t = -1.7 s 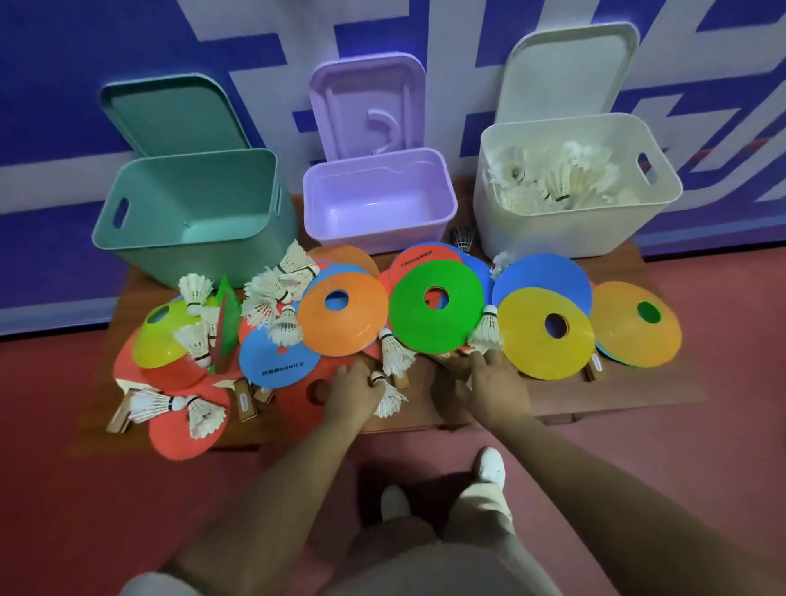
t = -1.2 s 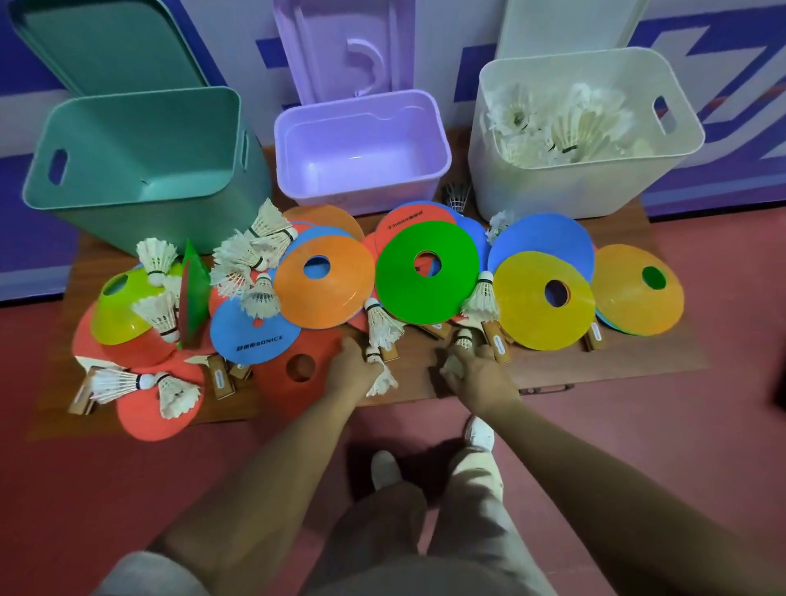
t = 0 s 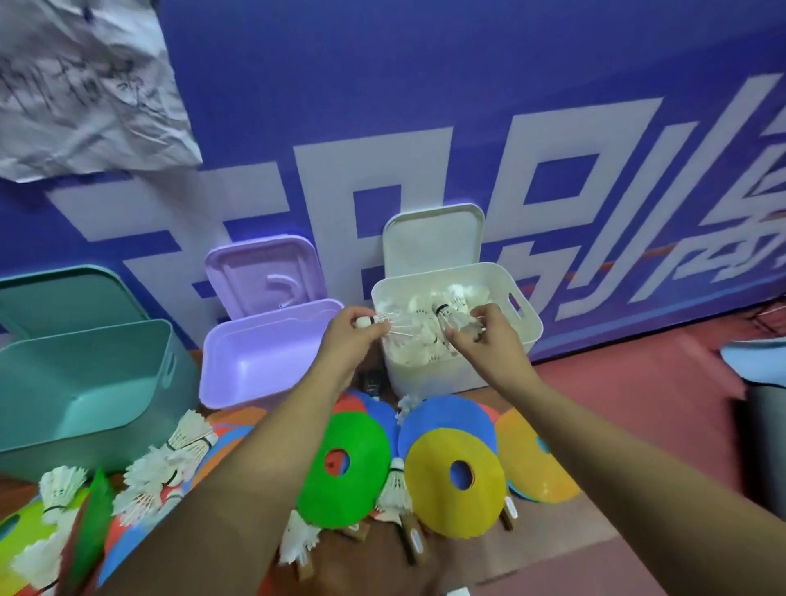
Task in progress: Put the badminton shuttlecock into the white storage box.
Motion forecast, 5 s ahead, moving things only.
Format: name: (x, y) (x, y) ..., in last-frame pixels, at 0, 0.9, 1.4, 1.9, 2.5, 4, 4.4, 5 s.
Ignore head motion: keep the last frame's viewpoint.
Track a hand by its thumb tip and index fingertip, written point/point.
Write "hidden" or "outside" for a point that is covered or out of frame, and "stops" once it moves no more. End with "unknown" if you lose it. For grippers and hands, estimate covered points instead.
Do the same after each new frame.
white shuttlecock: (298, 538) (298, 538) (298, 538) (305, 537) (356, 357) hidden hidden hidden
white shuttlecock: (394, 492) (394, 492) (394, 492) (391, 479) (411, 358) hidden hidden hidden
left hand: (390, 324)/(377, 316) (328, 349)/(326, 342) (274, 519)/(286, 507) (275, 546)/(297, 518) (362, 380)/(349, 360) (152, 536)/(149, 535) (139, 511)/(116, 487) (131, 513)/(137, 490)
right hand: (447, 329)/(470, 315) (397, 339)/(403, 321) (345, 468)/(364, 441) (377, 493)/(407, 483) (400, 379)/(422, 365) (234, 459)/(249, 440) (188, 462)/(202, 438) (184, 457)/(201, 445)

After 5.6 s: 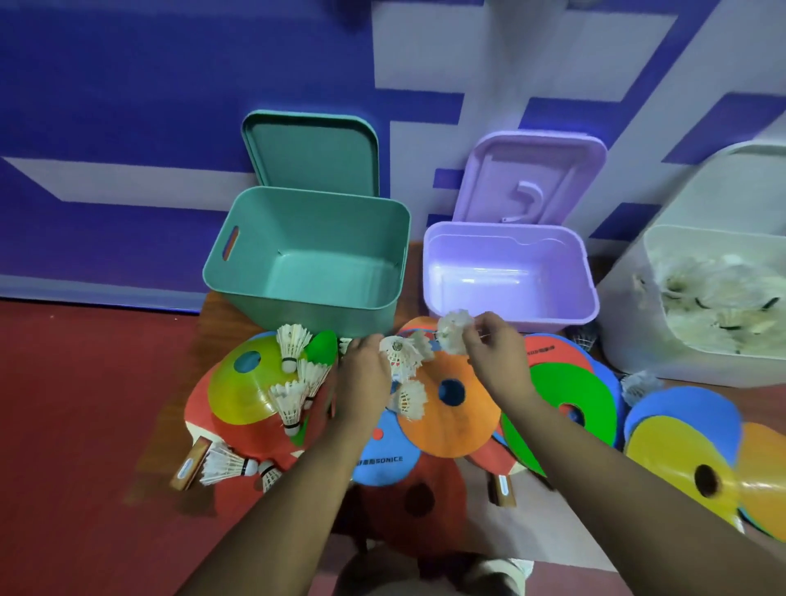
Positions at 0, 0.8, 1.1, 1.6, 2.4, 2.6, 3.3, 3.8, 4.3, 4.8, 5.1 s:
bunch of white shuttlecocks: (400, 356) (427, 347) (374, 325) (385, 316) (741, 277) (763, 258) hidden hidden hidden hidden hidden
white shuttlecock: (409, 398) (405, 371) (403, 362) (443, 334) outside outside hidden hidden hidden hidden hidden
white shuttlecock: hidden hidden hidden hidden hidden hidden hidden (441, 356) (410, 343) (430, 325) (437, 318)
white shuttlecock: hidden hidden hidden hidden hidden hidden hidden hidden (388, 387) (390, 359) (409, 328)
left hand: (379, 351)/(380, 334) (438, 371)/(432, 325) (389, 353)/(369, 318) (394, 343)/(382, 310) (756, 298)/(749, 259) (781, 275)/(771, 241) (652, 295)/(645, 280) (422, 394)/(412, 383) (391, 372)/(375, 367) (395, 349)/(392, 353) (401, 327)/(399, 323)
right hand: (468, 326)/(468, 339) (453, 336)/(446, 347) (407, 365)/(414, 352) (465, 335)/(472, 343) outside outside (769, 298)/(758, 272) (511, 379)/(508, 357) (412, 346)/(420, 348) (449, 334)/(451, 335) (454, 322)/(459, 325)

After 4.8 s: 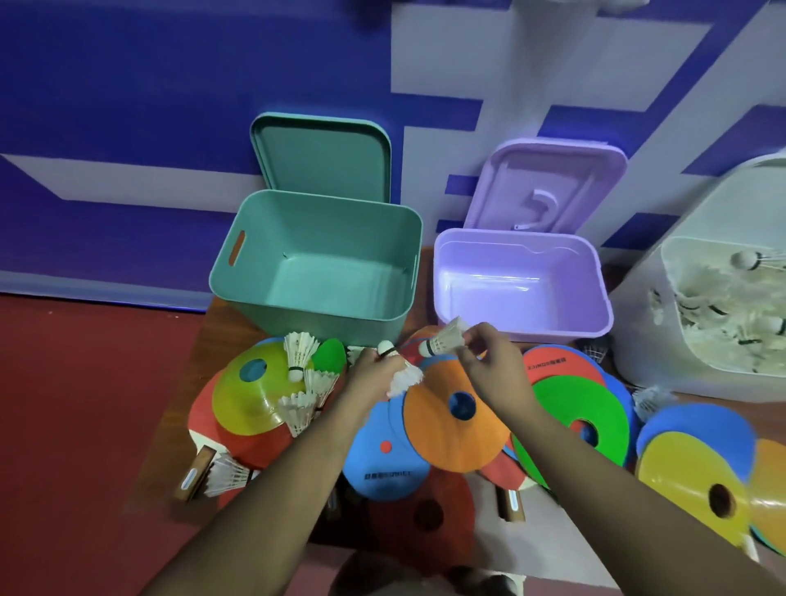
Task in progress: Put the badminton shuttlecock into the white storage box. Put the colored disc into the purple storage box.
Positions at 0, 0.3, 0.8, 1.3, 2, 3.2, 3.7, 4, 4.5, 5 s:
white shuttlecock: (443, 339) (452, 335) (416, 334) (396, 343) (425, 300) (775, 341) stops
white shuttlecock: (400, 372) (422, 342) (389, 340) (371, 350) (399, 310) hidden hidden hidden hidden hidden
white shuttlecock: (298, 353) (298, 353) (301, 349) (304, 345) (360, 312) hidden hidden hidden hidden hidden
flat red disc: hidden hidden (327, 415) (327, 415) (327, 415) (327, 415) (335, 406) (339, 400) (333, 382) (368, 380)
left hand: (406, 363)/(401, 365) (414, 341)/(411, 336) (356, 321)/(358, 324) (313, 358)/(292, 361) (356, 338)/(354, 308) (729, 336)/(721, 301) (447, 404)/(446, 389) (345, 436)/(331, 432) (306, 381)/(303, 394) (349, 379)/(359, 378)
right hand: (462, 348)/(465, 349) (470, 339)/(475, 342) (415, 344)/(418, 334) (392, 353)/(393, 340) (425, 313)/(428, 303) outside (535, 437)/(538, 411) (393, 447)/(399, 428) (441, 440)/(456, 426) (473, 419)/(477, 430)

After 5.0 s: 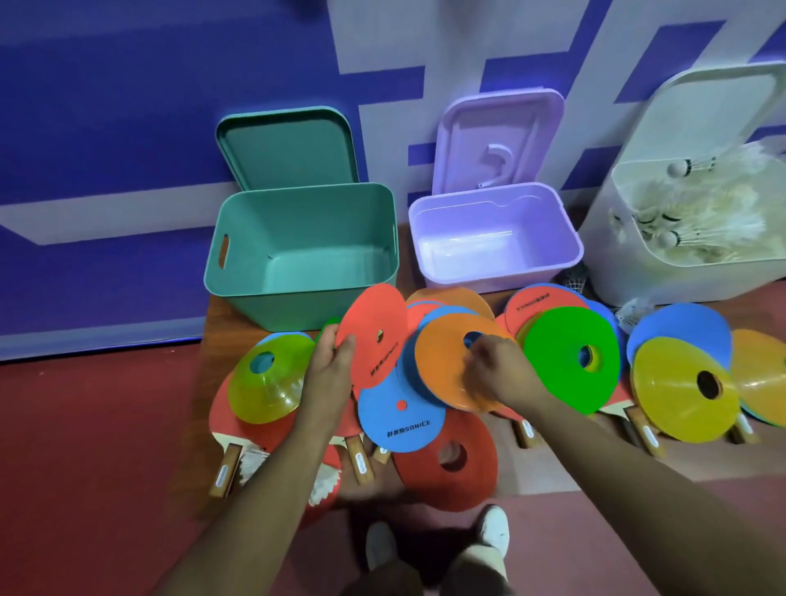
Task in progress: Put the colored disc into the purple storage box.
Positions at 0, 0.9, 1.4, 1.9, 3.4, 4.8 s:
flat red disc: (372, 335) (462, 239) (458, 257) stops
orange cone disc: (463, 360) (559, 224) (517, 216) (497, 248) (509, 245) (509, 245)
green cone disc: (572, 360) (572, 360) (572, 360) (572, 360) (612, 327) (634, 389)
yellow cone disc: (685, 390) (685, 390) (685, 390) (685, 390) (703, 384) (665, 348)
left hand: (355, 334)/(363, 332) (450, 247)/(445, 222) (499, 194)/(501, 203) (476, 241)/(471, 238) (591, 312)/(588, 309) (664, 344)/(670, 336)
right hand: (474, 357)/(480, 364) (570, 217)/(581, 206) (528, 234)/(544, 194) (516, 248)/(520, 231) (687, 361)/(698, 362) (699, 364)/(706, 352)

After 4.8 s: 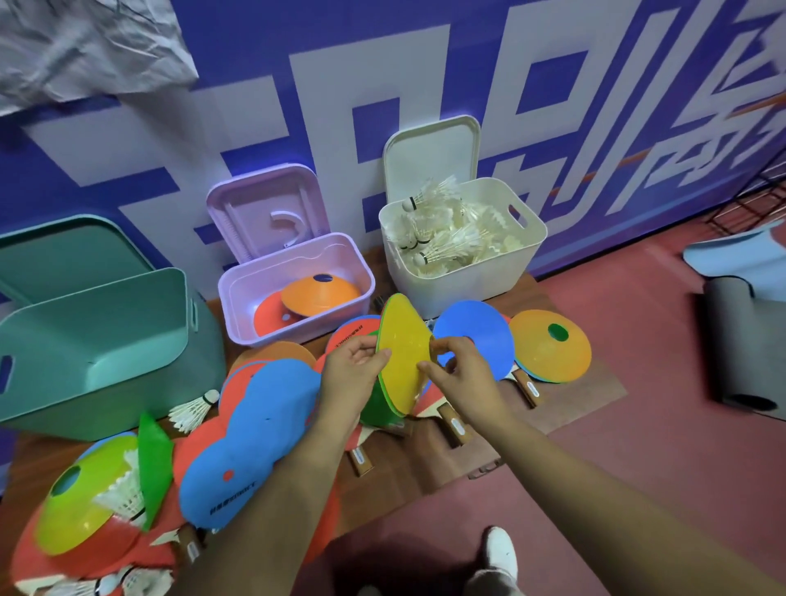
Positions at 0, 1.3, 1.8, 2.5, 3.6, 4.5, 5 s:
green cone disc: (378, 396) (494, 340) (375, 360) hidden hidden hidden hidden
yellow cone disc: (403, 353) (481, 335) (364, 346) hidden hidden hidden hidden
yellow-orange cone disc: (549, 345) (481, 329) (375, 329) (310, 281) (324, 288) stops
green cone disc: (384, 384) (384, 384) (384, 384) (384, 384) (380, 370) (417, 333) (401, 341)
left hand: (389, 351)/(387, 344) (486, 313)/(488, 305) (359, 328)/(359, 317) (274, 290)/(269, 282) (372, 367)/(355, 369) (391, 333)/(389, 322) (377, 343)/(374, 332)
right hand: (423, 359)/(432, 347) (520, 316)/(521, 308) (406, 325)/(406, 310) (323, 268)/(343, 266) (388, 359)/(407, 342) (471, 349)/(476, 342) (467, 365)/(468, 359)

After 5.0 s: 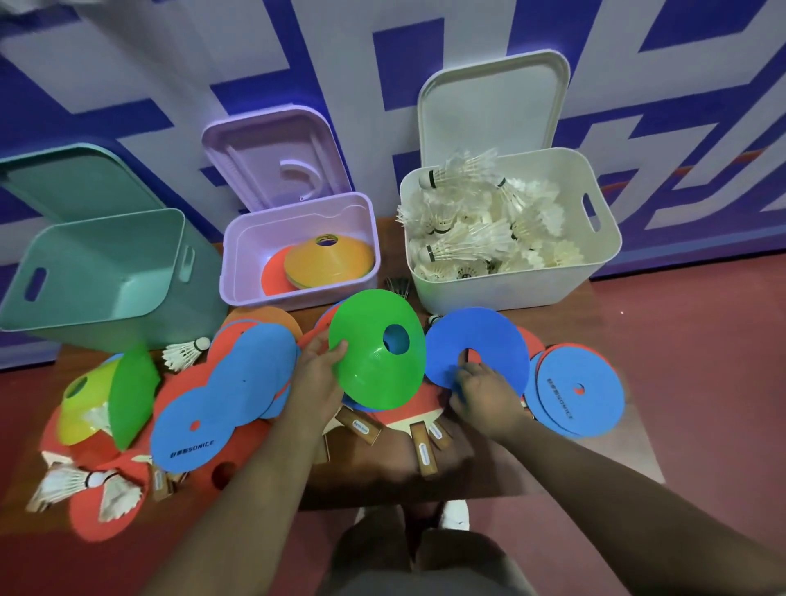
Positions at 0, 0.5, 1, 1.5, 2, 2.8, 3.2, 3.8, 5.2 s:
green cone disc: (377, 348) (316, 340) (255, 334) (280, 263) hidden hidden hidden hidden hidden
blue cone disc: (478, 351) (433, 332) (321, 348) (284, 268) (318, 255) stops
flat blue discs: (254, 370) (254, 370) (254, 370) (254, 370) (254, 370) (249, 371) (255, 372) (267, 352) (310, 348)
left hand: (348, 345)/(349, 330) (295, 337)/(289, 322) (246, 331)/(273, 312) (238, 267)/(227, 258) (288, 247)/(276, 245) (217, 389)/(207, 380) (231, 386)/(214, 389) (244, 348)/(251, 344) (291, 355)/(277, 330)
right hand: (455, 391)/(462, 381) (465, 305)/(458, 312) (377, 337)/(379, 337) (292, 244)/(319, 245) (324, 244)/(353, 239) (274, 360)/(293, 352) (273, 363)/(285, 369) (292, 346)/(295, 342) (328, 341)/(330, 314)

